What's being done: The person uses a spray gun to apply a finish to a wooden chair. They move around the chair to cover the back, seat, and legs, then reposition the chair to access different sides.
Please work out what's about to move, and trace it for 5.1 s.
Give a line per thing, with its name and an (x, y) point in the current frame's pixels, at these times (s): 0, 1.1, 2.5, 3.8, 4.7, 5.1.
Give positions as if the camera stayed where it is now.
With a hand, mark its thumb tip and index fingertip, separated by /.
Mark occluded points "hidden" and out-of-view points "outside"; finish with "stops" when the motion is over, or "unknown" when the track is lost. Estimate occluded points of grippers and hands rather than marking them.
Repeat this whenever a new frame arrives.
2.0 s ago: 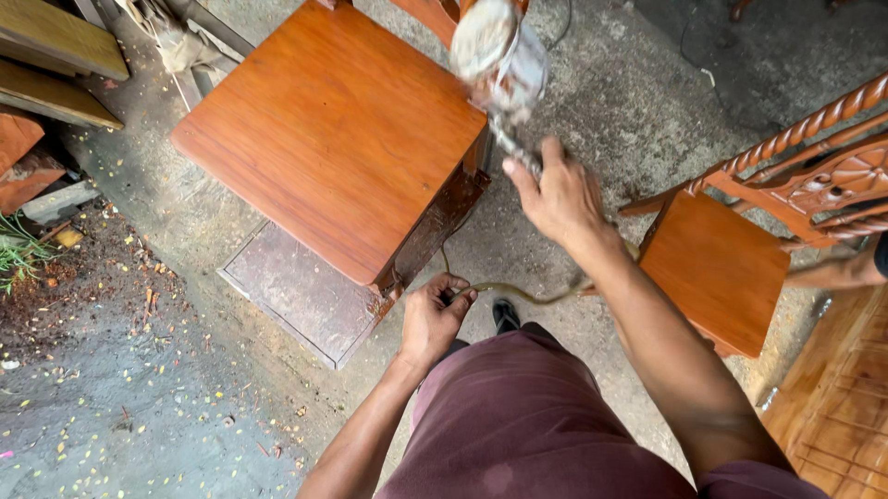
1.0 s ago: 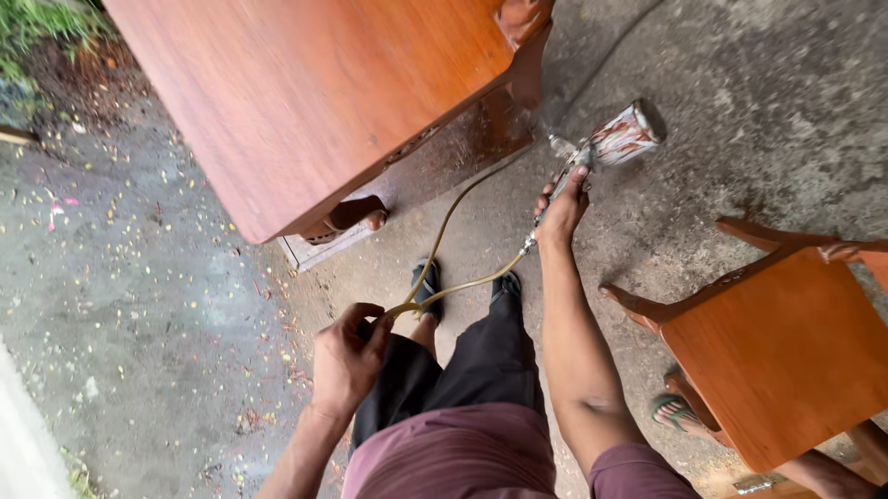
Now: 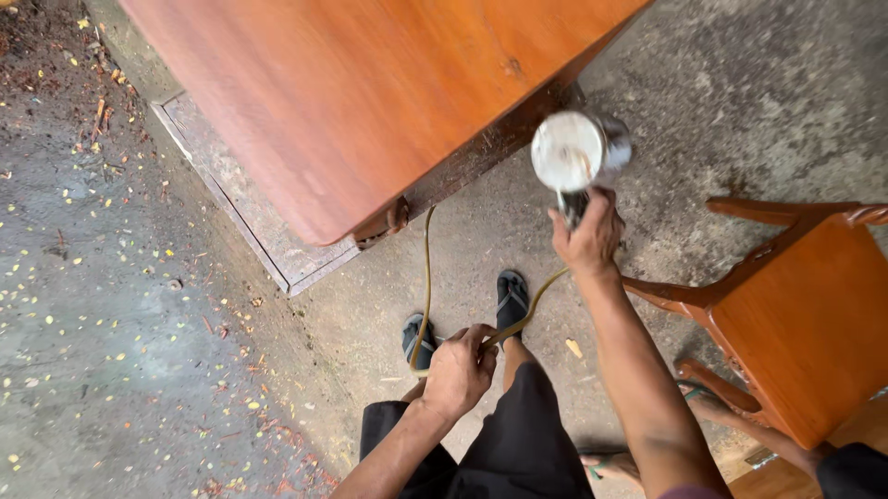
metal spray gun with paint cup: (574, 169) (565, 171) (411, 263) (374, 338) (834, 161) (801, 128)
yellowish air hose: (511, 330) (507, 393) (474, 428) (438, 461) (556, 494) (516, 482)
left hand: (491, 350)/(491, 331) (445, 360)/(436, 345) (446, 437)/(434, 433) (412, 479)/(402, 464) outside/(445, 474) (419, 473)/(401, 448)
right hand: (551, 207)/(588, 186) (567, 220)/(550, 216) (436, 313)/(439, 294) (403, 378)/(413, 343) (763, 246)/(725, 235) (730, 226)/(687, 206)

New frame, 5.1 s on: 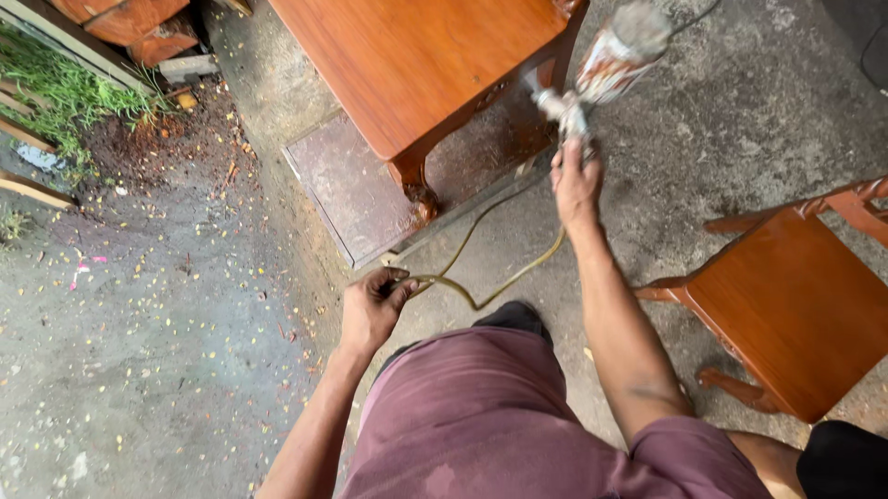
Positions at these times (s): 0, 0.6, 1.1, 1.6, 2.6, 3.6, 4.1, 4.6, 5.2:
metal spray gun with paint cup: (594, 91) (445, 138) (598, 58) outside outside hidden hidden hidden outside
yellowish air hose: (475, 305) (457, 311) (485, 267) (538, 199) (499, 135) (583, 119) (630, 49) (625, 77) (497, 221)
left hand: (415, 287)/(406, 279) (406, 281)/(400, 273) (427, 248)/(421, 246) (447, 177)/(447, 176) (420, 115)/(424, 115) (455, 121)/(461, 115) (462, 121)/(466, 122) (461, 118)/(465, 116) (424, 215)/(427, 214)
right hand: (574, 142)/(563, 145) (463, 208)/(476, 202) (553, 123)/(578, 128) outside outside outside unknown

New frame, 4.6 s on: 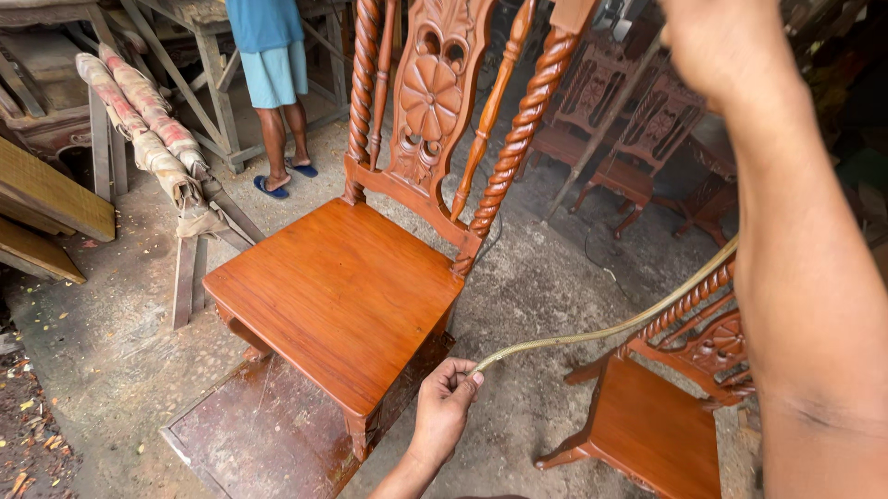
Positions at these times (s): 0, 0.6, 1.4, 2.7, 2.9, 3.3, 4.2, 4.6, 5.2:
metal spray gun with paint cup: hidden (533, 259) (462, 389) (410, 436) (388, 473) outside (440, 447) (484, 353) (440, 367)
yellowish air hose: (590, 335) (502, 448) outside outside outside outside outside outside (454, 486)
left hand: (480, 377)/(480, 373) (432, 465)/(432, 462) outside outside outside outside outside outside (420, 498)/(414, 487)
right hand: outside/(673, 15) (528, 302)/(540, 299) (478, 419)/(455, 434) (413, 455)/(404, 479) outside outside outside (455, 395)/(467, 395) (447, 402)/(460, 394)

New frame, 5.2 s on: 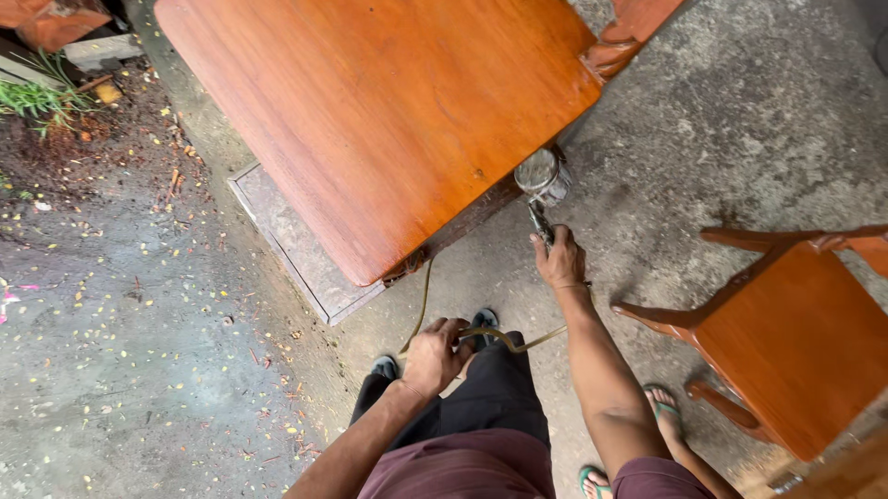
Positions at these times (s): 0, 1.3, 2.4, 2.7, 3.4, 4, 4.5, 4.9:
metal spray gun with paint cup: (541, 191) hidden hidden outside outside outside outside outside
yellowish air hose: (508, 344) (560, 291) (692, 310) (722, 341) outside outside outside outside
left hand: (467, 343)/(464, 328) (458, 301)/(451, 315) (567, 296)/(554, 296) (682, 278)/(661, 271) (840, 20)/(843, 17) outside outside outside
right hand: (536, 236)/(556, 230) outside unknown

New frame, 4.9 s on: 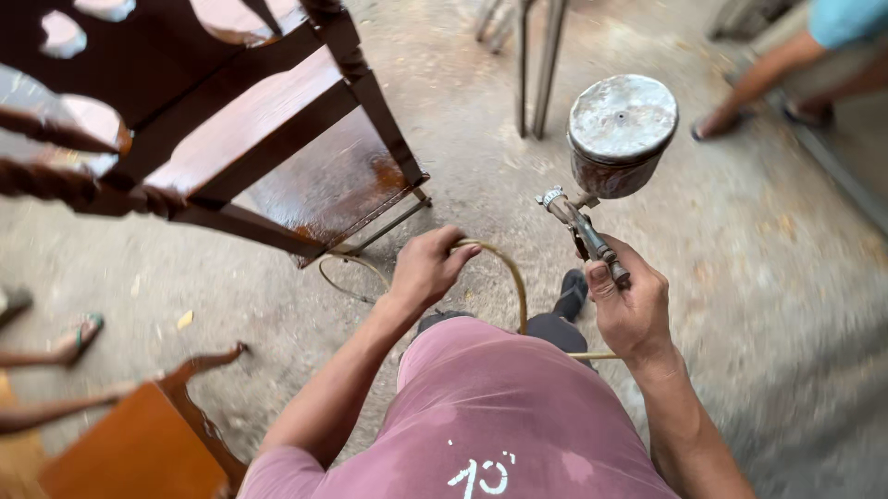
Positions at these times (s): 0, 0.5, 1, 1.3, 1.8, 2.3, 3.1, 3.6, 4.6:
metal spray gun with paint cup: (602, 183) outside (423, 29) (411, 90) outside outside outside outside outside
yellowish air hose: (520, 288) (526, 185) (490, 124) (496, 101) (518, 42) outside outside outside outside
left hand: (476, 247)/(465, 242) (459, 194)/(449, 191) (452, 150)/(445, 150) (475, 135)/(467, 135) (490, 102)/(478, 109) outside outside outside outside
right hand: (591, 260)/(591, 240) (608, 33)/(579, 41) (461, 58)/(461, 48) (454, 94)/(449, 81) outside outside unknown

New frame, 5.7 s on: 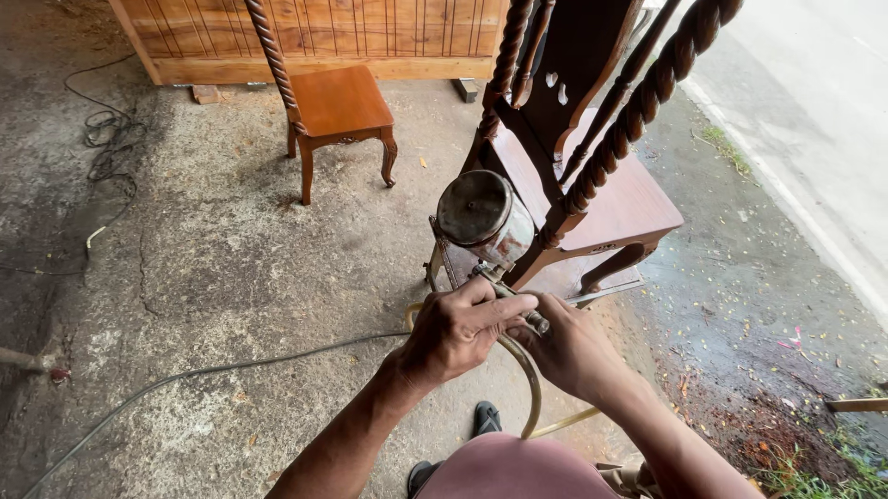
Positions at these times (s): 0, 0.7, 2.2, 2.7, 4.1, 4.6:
metal spray gun with paint cup: (494, 252) (699, 15) (651, 10) outside hidden (681, 204)
yellowish air hose: (534, 388) (531, 320) (527, 316) (545, 265) (620, 277) (615, 381)
left hand: (519, 318)/(534, 292) (474, 284)/(466, 263) (491, 300)/(477, 278) (485, 276)/(473, 267) (497, 272)/(489, 262) (514, 314)/(507, 302)
right hand: (521, 330)/(529, 304) (693, 19)/(687, 33) (614, 68)/(627, 83) outside unknown

